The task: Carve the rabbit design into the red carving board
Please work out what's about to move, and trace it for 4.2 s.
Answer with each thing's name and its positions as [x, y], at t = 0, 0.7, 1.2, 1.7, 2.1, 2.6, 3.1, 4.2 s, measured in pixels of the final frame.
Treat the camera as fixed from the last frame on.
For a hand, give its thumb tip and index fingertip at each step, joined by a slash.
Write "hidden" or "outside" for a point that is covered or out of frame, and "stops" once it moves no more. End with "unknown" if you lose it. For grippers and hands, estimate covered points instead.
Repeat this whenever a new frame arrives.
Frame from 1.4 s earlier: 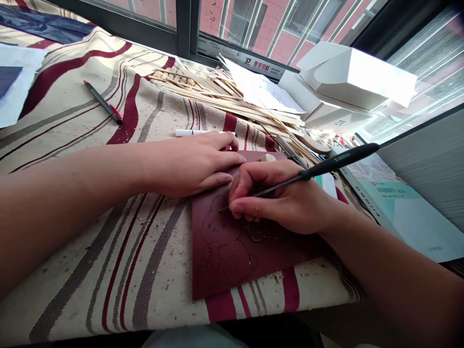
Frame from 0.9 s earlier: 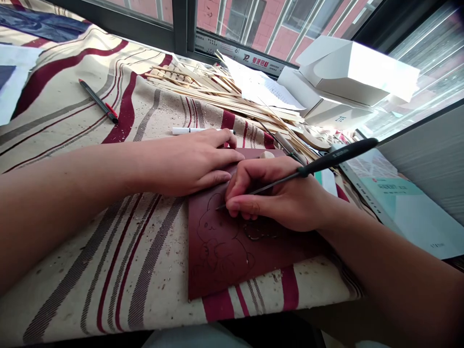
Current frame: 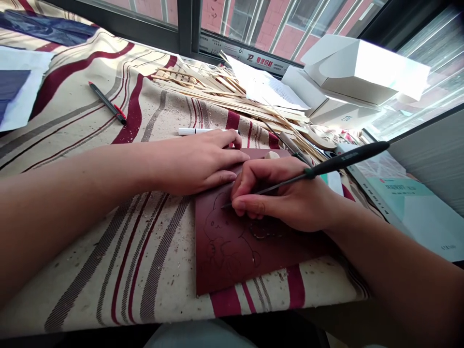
right hand: [225, 215]/[245, 206] [231, 214]/[250, 206] [234, 207]/[250, 206] [234, 208]/[250, 207] [234, 206]/[250, 206] [231, 210]/[249, 206] [229, 213]/[250, 207] [227, 209]/[247, 207]

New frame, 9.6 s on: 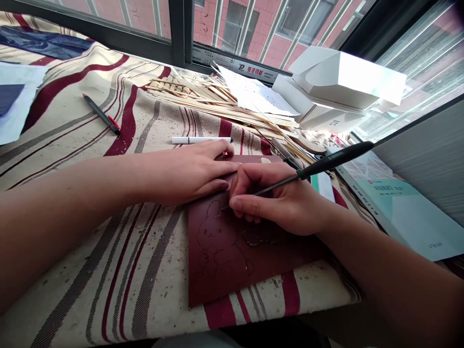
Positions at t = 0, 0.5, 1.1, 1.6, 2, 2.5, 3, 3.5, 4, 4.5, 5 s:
black-handled carving tool: [301, 174] [297, 176] [298, 177] [299, 181] [297, 176] [299, 181] stops

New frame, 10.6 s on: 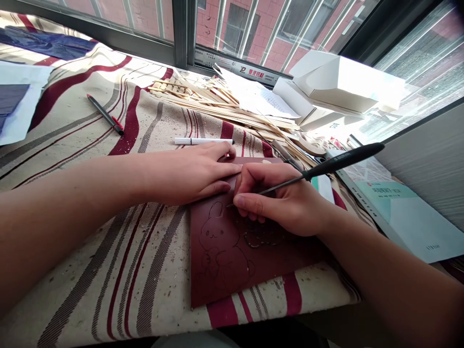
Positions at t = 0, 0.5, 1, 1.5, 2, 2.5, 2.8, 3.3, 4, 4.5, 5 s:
black-handled carving tool: [307, 175] [305, 179] [306, 185] [306, 184] [301, 188] [303, 184] [303, 187] [301, 187] [305, 185] [305, 178] [306, 186]
right hand: [226, 208]/[246, 207] [229, 207]/[245, 211] [230, 209]/[246, 214] [229, 211]/[245, 216] [227, 214]/[242, 218] [228, 214]/[242, 217] [224, 215]/[239, 218] [226, 214]/[242, 217] stops

